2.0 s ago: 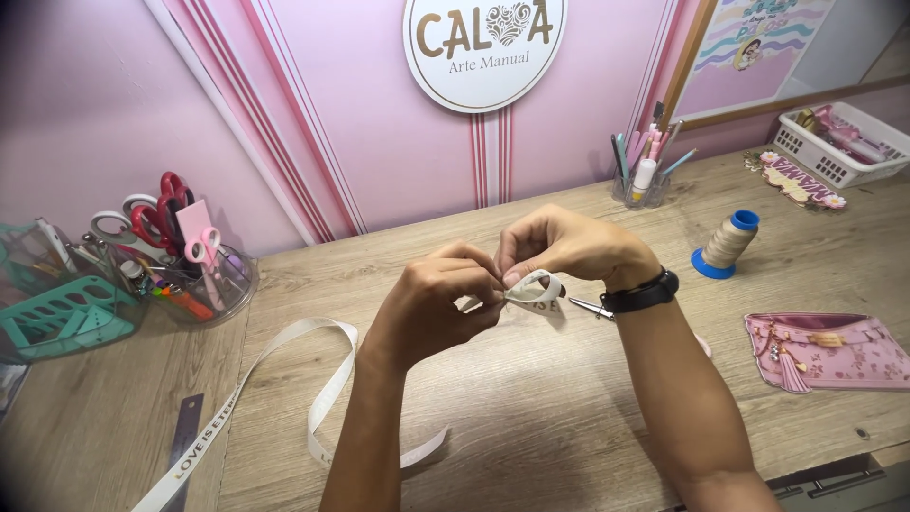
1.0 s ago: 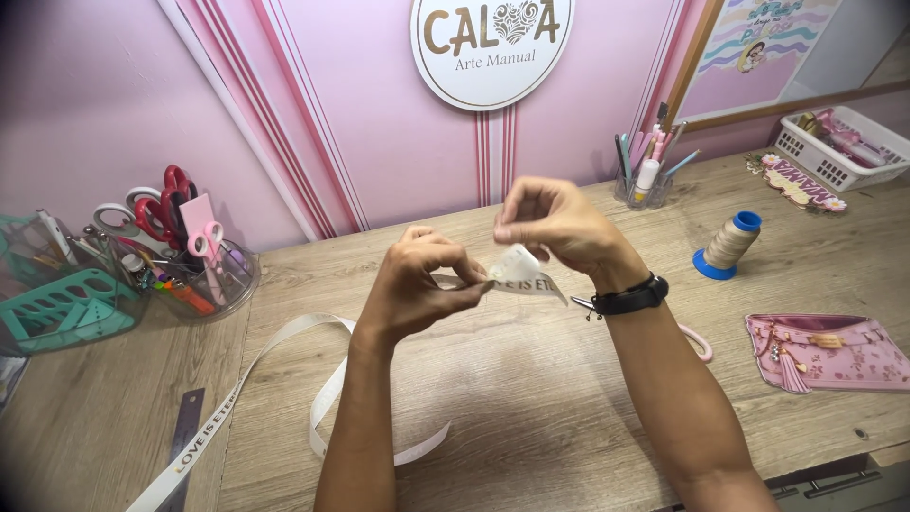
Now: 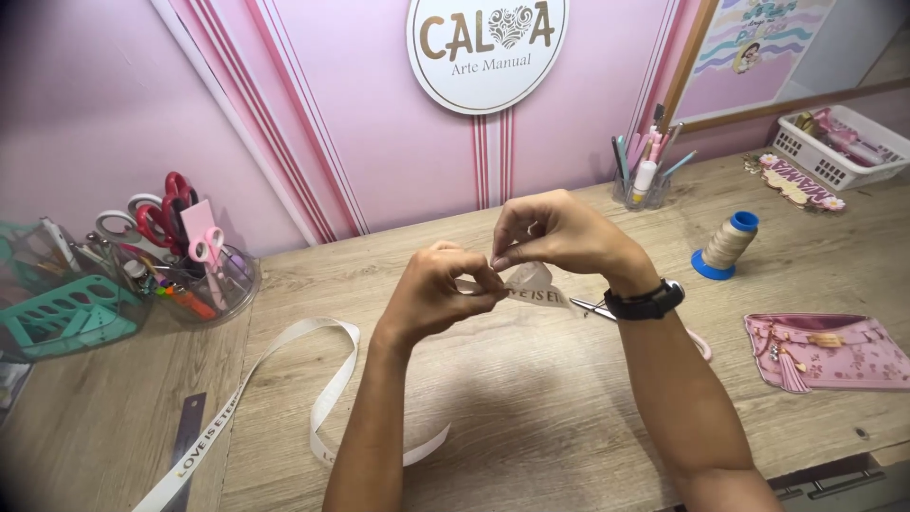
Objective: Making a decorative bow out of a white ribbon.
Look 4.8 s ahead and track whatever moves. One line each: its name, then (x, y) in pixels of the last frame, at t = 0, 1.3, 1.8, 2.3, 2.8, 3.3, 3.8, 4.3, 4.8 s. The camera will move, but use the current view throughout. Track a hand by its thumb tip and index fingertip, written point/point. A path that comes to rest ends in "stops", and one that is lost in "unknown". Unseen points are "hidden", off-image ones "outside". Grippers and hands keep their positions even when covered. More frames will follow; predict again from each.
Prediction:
white printed ribbon bow: (520, 287) (525, 250) (426, 196) (418, 194) (431, 198) (443, 211) (423, 223) (441, 216) (443, 221)
left hand: (500, 297)/(492, 296) (503, 266)/(501, 264) (413, 222)/(416, 223) (410, 219)/(413, 224) (419, 224)/(422, 231) (436, 231)/(436, 230) (426, 216)/(404, 206) (442, 214)/(417, 216) (446, 219)/(447, 220)
right hand: (490, 270)/(494, 254) (502, 252)/(502, 231) (443, 246)/(443, 233) (438, 237)/(435, 230) (437, 241)/(449, 244) (442, 242)/(449, 243) (468, 265)/(477, 271) (478, 216)/(487, 216) (457, 248)/(467, 250)

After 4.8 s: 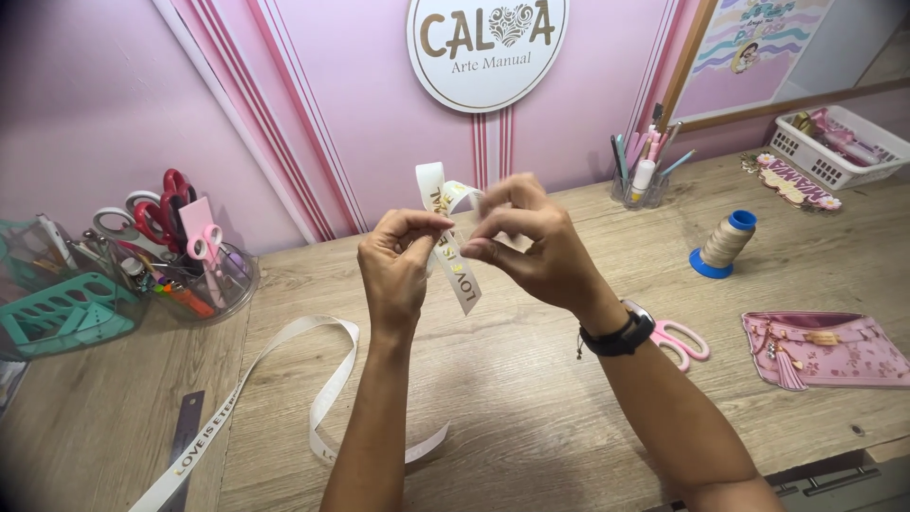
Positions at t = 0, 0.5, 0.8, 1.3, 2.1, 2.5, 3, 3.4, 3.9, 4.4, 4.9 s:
white printed ribbon bow: (445, 220) (453, 217) (461, 219) (470, 225) (482, 225) (491, 233) (503, 283) (518, 249) (511, 284) (573, 311) (560, 281)
left hand: (448, 219)/(448, 220) (464, 220)/(453, 200) (472, 227)/(462, 206) (482, 235)/(448, 212) (424, 217)/(456, 196) (482, 242)/(451, 208) (499, 297)/(488, 259) (521, 259)/(511, 230) (529, 299)/(504, 262) (565, 316)/(544, 268) (558, 288)/(533, 252)
right hand: (459, 248)/(469, 250) (468, 220)/(463, 212) (468, 219)/(466, 210) (478, 229)/(476, 215) (482, 223)/(491, 201) (487, 245)/(495, 220) (511, 243)/(511, 234) (526, 295)/(515, 288) (558, 279)/(557, 266) (557, 276)/(553, 282) (568, 338)/(553, 332)

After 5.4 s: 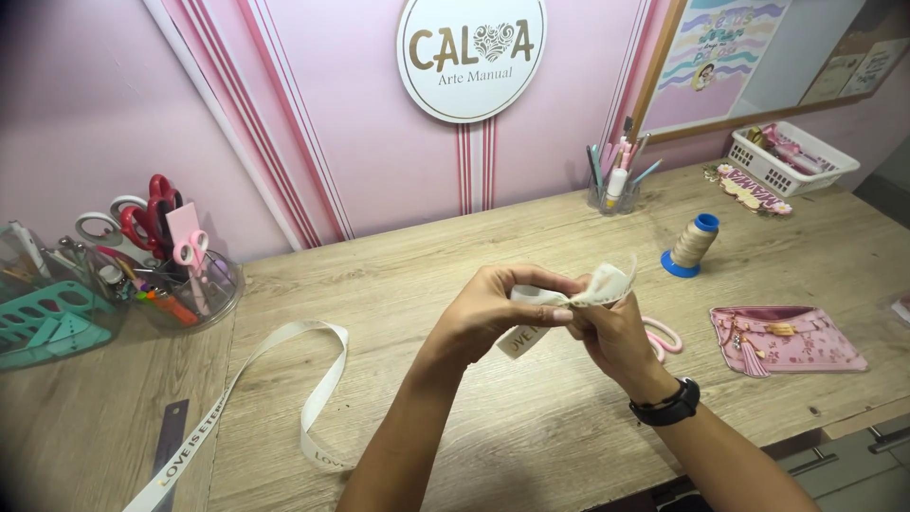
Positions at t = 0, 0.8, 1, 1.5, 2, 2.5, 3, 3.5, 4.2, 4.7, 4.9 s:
white printed ribbon bow: (569, 303) (578, 302) (577, 303) (569, 325) (546, 277) (581, 400) (522, 456) (510, 463) stops
left hand: (576, 323)/(574, 286) (576, 303)/(579, 296) (573, 307)/(581, 301) (561, 333)/(558, 300) (544, 282)/(547, 258) (548, 379)/(547, 378) (516, 470)/(518, 456) (501, 481)/(505, 461) (510, 468)/(513, 460) (520, 466)/(513, 458) (518, 468)/(510, 460)
right hand: (563, 301)/(564, 293) (554, 297)/(561, 294) (558, 296)/(569, 298) (555, 290)/(554, 285) (568, 305)/(554, 297) (554, 348)/(556, 347) (521, 450)/(530, 444) (517, 456)/(526, 452) (524, 458)/(526, 453) (554, 466)/(545, 443) (580, 458)/(583, 449)

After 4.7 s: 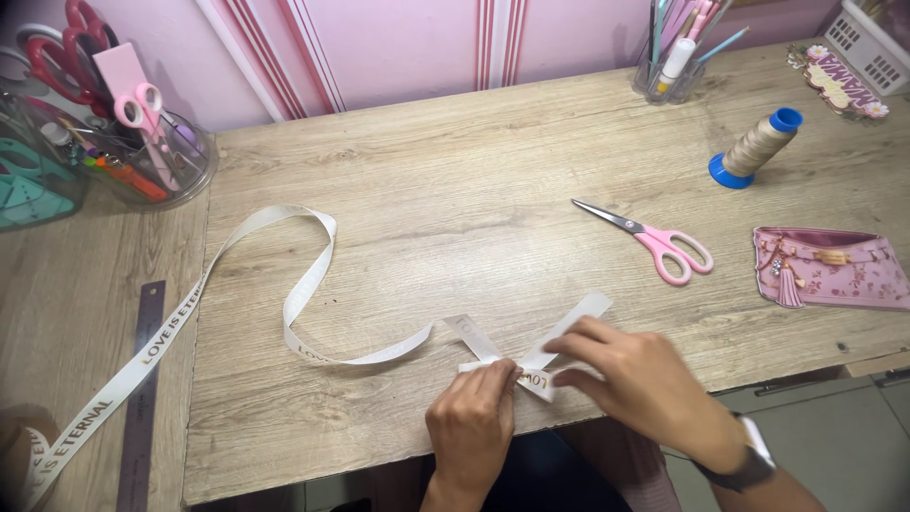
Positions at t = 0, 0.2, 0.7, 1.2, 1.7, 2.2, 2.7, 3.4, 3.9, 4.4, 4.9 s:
left hand: (520, 373)/(514, 365) (518, 375)/(510, 367) (513, 378)/(512, 376) (509, 376)/(501, 382) (492, 376)/(489, 378) (492, 370)/(489, 376) (512, 377)/(508, 380) stops
right hand: (558, 378)/(551, 354) (588, 372)/(593, 363) (615, 355)/(619, 359) (610, 293)/(597, 312) (545, 319)/(545, 319) (583, 402)/(571, 394) (528, 425)/(535, 420) (513, 371)/(512, 360) (519, 386)/(510, 375) (526, 395)/(506, 368) (527, 375)/(522, 362)

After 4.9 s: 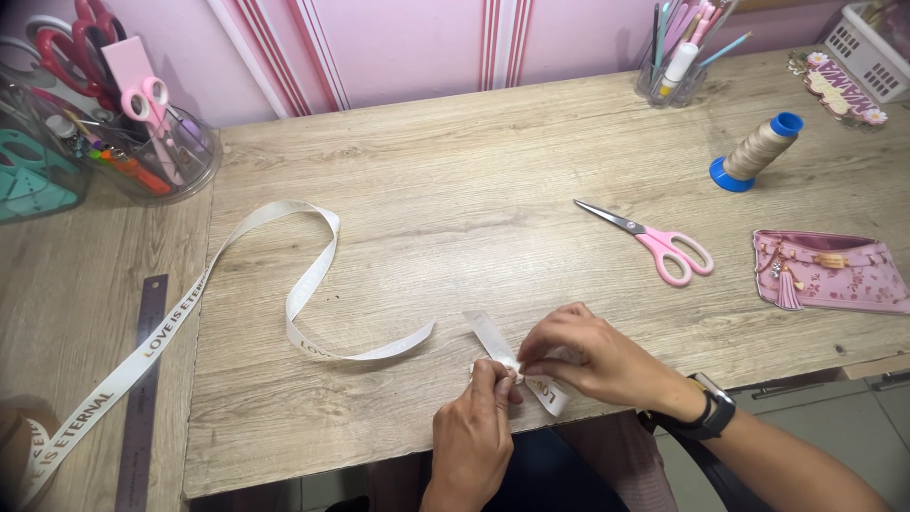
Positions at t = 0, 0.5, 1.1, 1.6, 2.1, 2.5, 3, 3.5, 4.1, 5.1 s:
left hand: (508, 380)/(508, 382) (510, 382)/(509, 383) (508, 388)/(513, 388) (508, 416)/(526, 403) (503, 403)/(512, 399) (487, 394)/(495, 398) (508, 385)/(502, 394) (524, 359)/(524, 371) (515, 372)/(514, 386) (511, 368)/(513, 378)
right hand: (529, 376)/(524, 363) (543, 352)/(540, 347) (546, 328)/(562, 348) (519, 279)/(545, 295) (511, 295)/(537, 306) (522, 376)/(535, 352) (519, 377)/(530, 365) (531, 385)/(532, 369) (509, 321)/(493, 291) (517, 375)/(516, 369)

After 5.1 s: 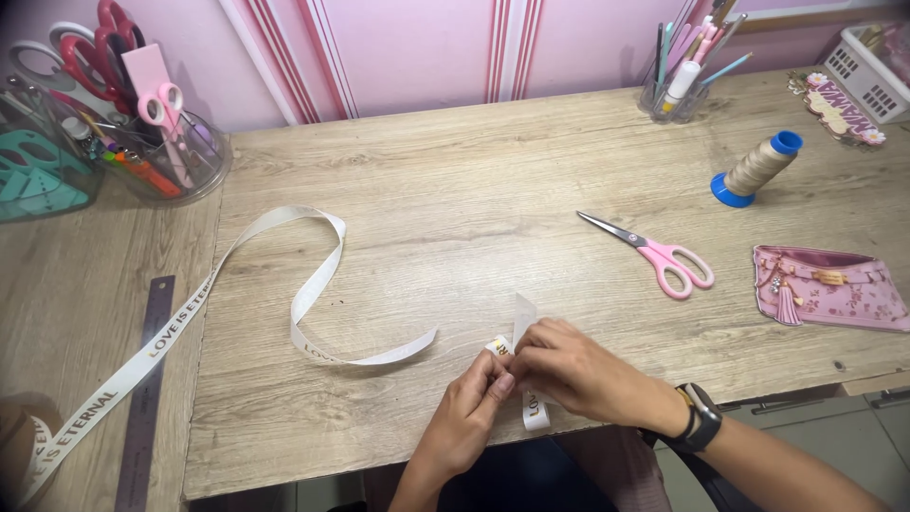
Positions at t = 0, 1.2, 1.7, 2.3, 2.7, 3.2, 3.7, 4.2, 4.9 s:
white printed ribbon bow: (522, 375) (529, 382) (536, 374) (535, 362) (529, 360) (540, 366) (535, 354) (529, 384) (568, 324)
left hand: (511, 376)/(513, 385) (498, 363)/(505, 376) (507, 372)/(506, 389) (499, 383)/(501, 394) (489, 374)/(477, 331) (532, 357)/(534, 348) (505, 357)/(521, 356) (434, 298)/(472, 269) (571, 332)/(566, 328)
right hand: (517, 382)/(516, 376) (564, 335)/(569, 345) (542, 377)/(553, 367) (541, 363)/(544, 361) (533, 359)/(534, 358) (538, 334)/(534, 321) (541, 365)/(550, 360) (550, 379)/(540, 367) (568, 321)/(561, 326)

